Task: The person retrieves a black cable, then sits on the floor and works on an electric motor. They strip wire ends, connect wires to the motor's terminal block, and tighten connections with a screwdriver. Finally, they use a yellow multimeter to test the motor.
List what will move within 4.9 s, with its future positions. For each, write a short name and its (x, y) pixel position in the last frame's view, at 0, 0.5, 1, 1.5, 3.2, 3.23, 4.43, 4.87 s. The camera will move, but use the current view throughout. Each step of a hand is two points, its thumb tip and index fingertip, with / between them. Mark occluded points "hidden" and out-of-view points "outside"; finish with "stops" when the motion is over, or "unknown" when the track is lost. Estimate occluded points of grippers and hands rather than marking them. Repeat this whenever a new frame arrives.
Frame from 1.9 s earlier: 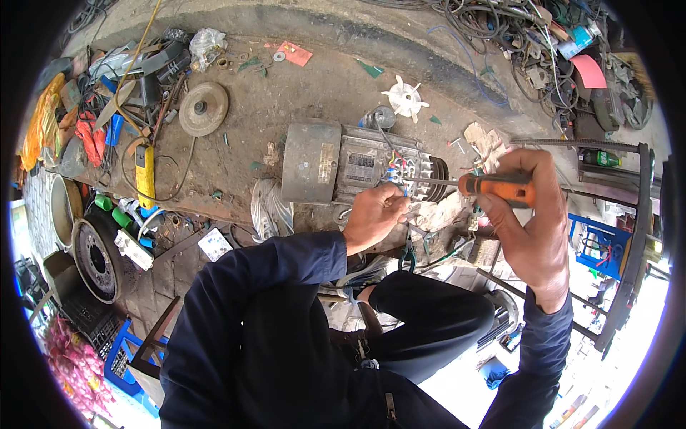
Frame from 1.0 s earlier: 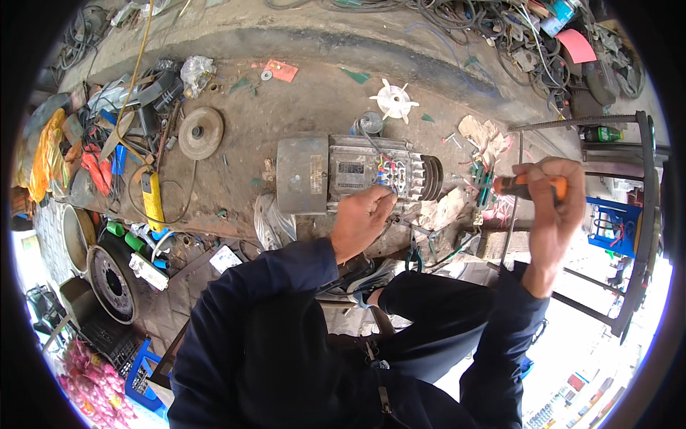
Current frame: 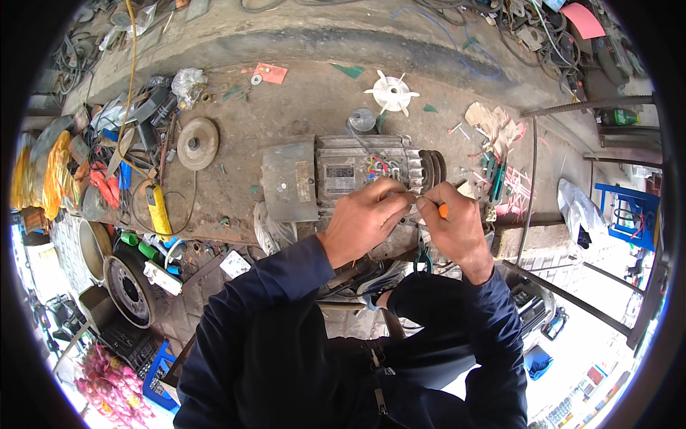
orange and black screwdriver: (443, 212) (436, 253) (439, 221) (447, 219) hidden hidden hidden (494, 192)
black power cable with plug: (408, 202) (391, 234) (388, 235) (389, 233) (383, 212) (383, 211) (383, 235) (385, 235)
left hand: (404, 209)/(406, 201) (399, 209)/(403, 204) (399, 208)/(403, 202) (399, 207)/(402, 202) (396, 200)/(393, 194) (394, 199)/(391, 193) (383, 175)/(377, 176) (383, 175)/(376, 175)
right hand: (423, 203)/(429, 202) (428, 201)/(424, 208) (421, 207)/(423, 204) (424, 206)/(423, 197) (413, 191)/(419, 190) (412, 189)/(419, 189) (412, 153)/(425, 163) (625, 187)/(577, 209)

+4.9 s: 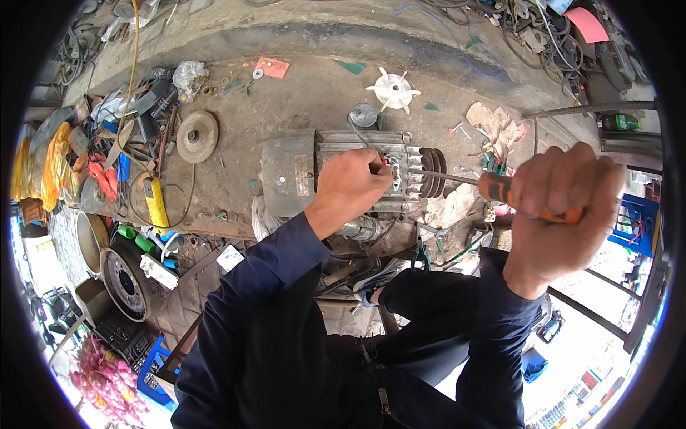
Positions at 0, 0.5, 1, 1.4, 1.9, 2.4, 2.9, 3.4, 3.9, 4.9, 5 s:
orange and black screwdriver: (495, 188) (467, 172) (463, 171) (464, 172) (458, 171) (452, 164) (445, 158) (434, 156) (441, 163) (438, 174) (421, 184)
right hand: (627, 186)/(579, 207) (583, 133)/(540, 175) (579, 130)/(538, 175) (584, 136)/(540, 172) (570, 133)/(531, 163) (463, 151)/(457, 188) (483, 158)/(477, 131) (475, 161)/(457, 134) (480, 164)/(471, 134) (428, 169)/(427, 159) (407, 176)/(412, 168)

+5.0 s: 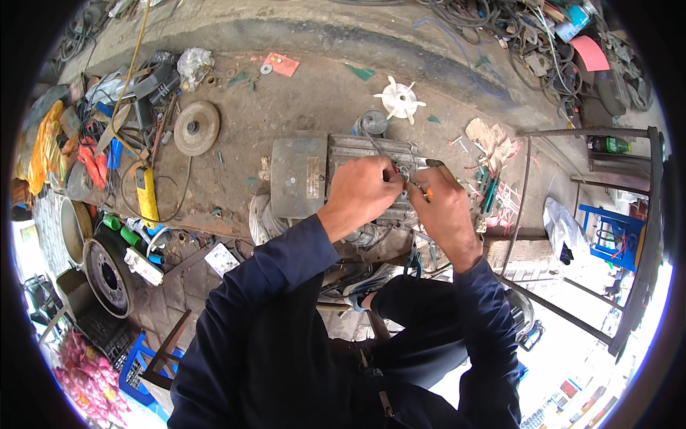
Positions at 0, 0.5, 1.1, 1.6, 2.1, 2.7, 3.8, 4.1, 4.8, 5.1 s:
orange and black screwdriver: (428, 194) (426, 191) (423, 188) (423, 187) (430, 189) (431, 186) (432, 193) (429, 194) (426, 235) (419, 239)
black power cable with plug: (382, 238) (380, 238) (378, 238) (378, 237) (379, 237) (380, 236) (381, 236) (380, 235) (405, 192) (410, 194)
left hand: (394, 180)/(387, 179) (395, 178)/(390, 179) (394, 179)/(388, 179) (395, 180)/(387, 180) (396, 181)/(387, 181) (395, 180)/(389, 179) (395, 182)/(391, 179) (395, 182)/(392, 180) (402, 188)/(398, 186) (406, 191)/(404, 188)
right hand: (415, 186)/(420, 178) (412, 179)/(417, 176) (413, 180)/(416, 176) (412, 179)/(417, 177) (414, 183)/(415, 176) (413, 182)/(414, 176) (418, 184)/(416, 173) (417, 184)/(417, 176) (417, 190)/(413, 181) (419, 194)/(407, 185)

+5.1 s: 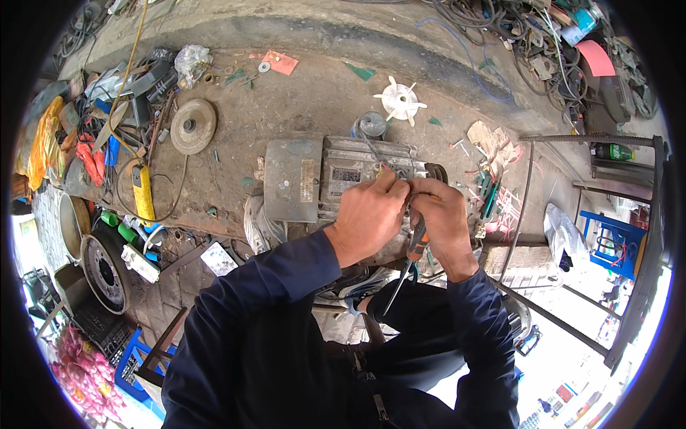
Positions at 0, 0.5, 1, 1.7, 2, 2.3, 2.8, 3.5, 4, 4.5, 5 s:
orange and black screwdriver: (416, 246) (475, 216) (501, 194) (500, 194) (490, 203) (488, 216) (491, 204) (486, 210) (485, 208) (475, 207) (477, 204)
black power cable with plug: (407, 199) (383, 243) (385, 244) (384, 245) (384, 244) (385, 247) (385, 243) (387, 241) hidden hidden hidden
right hand: (417, 200)/(405, 190) (499, 165)/(493, 145) (564, 173)/(561, 159) (557, 173)/(555, 161) (512, 187)/(530, 160) (496, 222)/(526, 215) (508, 206)/(535, 185) (499, 218)/(528, 193) (492, 215)/(530, 193) (490, 217)/(522, 185) (494, 211)/(524, 191)

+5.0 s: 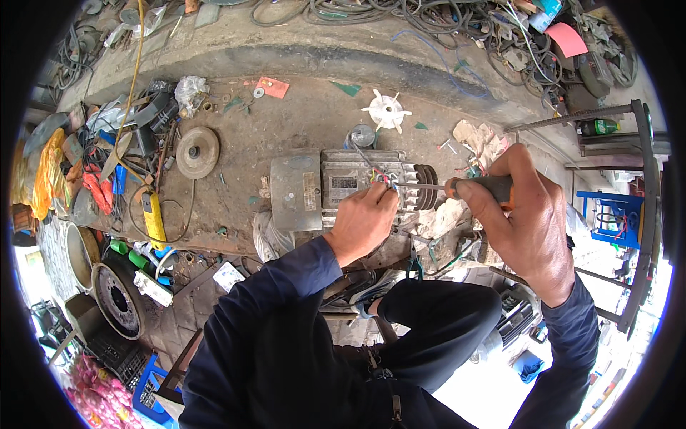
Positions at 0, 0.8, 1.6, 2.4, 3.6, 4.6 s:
orange and black screwdriver: (456, 189) (459, 182) (457, 202) (453, 209) stops
black power cable with plug: hidden (379, 246) (381, 209) (359, 239) (362, 227) (311, 251)
yellow power strip: (153, 219) (153, 219) (153, 219) (153, 219) (153, 219) (162, 250)
left hand: (394, 205)/(392, 199) (394, 204)/(393, 199) (376, 221)/(377, 207) (345, 264)/(342, 256) (266, 286)/(267, 283) (160, 240)/(166, 238)
right hand: (472, 193)/(495, 171) (474, 189)/(493, 167) (455, 209)/(458, 215) (352, 282)/(356, 273) (364, 309)/(363, 302) (324, 315)/(319, 305)

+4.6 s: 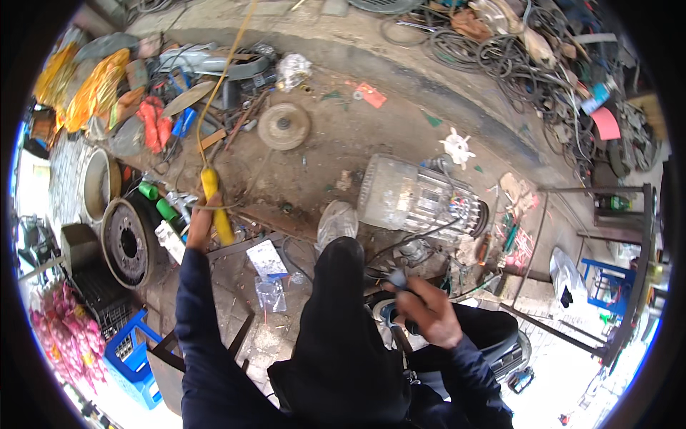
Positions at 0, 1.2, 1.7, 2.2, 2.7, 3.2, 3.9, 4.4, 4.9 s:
yellow power strip: (217, 206) (286, 205) (289, 205) (288, 206) (290, 206) (290, 205) (290, 205) (294, 204) (301, 206)
left hand: (216, 196)/(220, 197) (274, 202)/(299, 186) (292, 208)/(300, 187) (291, 207)/(300, 186) (284, 213)/(294, 198) (284, 210)/(295, 191) (286, 209)/(299, 197) (290, 206)/(303, 200) (310, 208)/(308, 195)
right hand: (401, 298)/(393, 291) (320, 237)/(327, 233) (320, 234)/(326, 234) (321, 233)/(328, 233) (313, 235)/(323, 237) (311, 232)/(322, 237) (309, 232)/(319, 234) (314, 232)/(325, 235) (323, 233)/(330, 232)

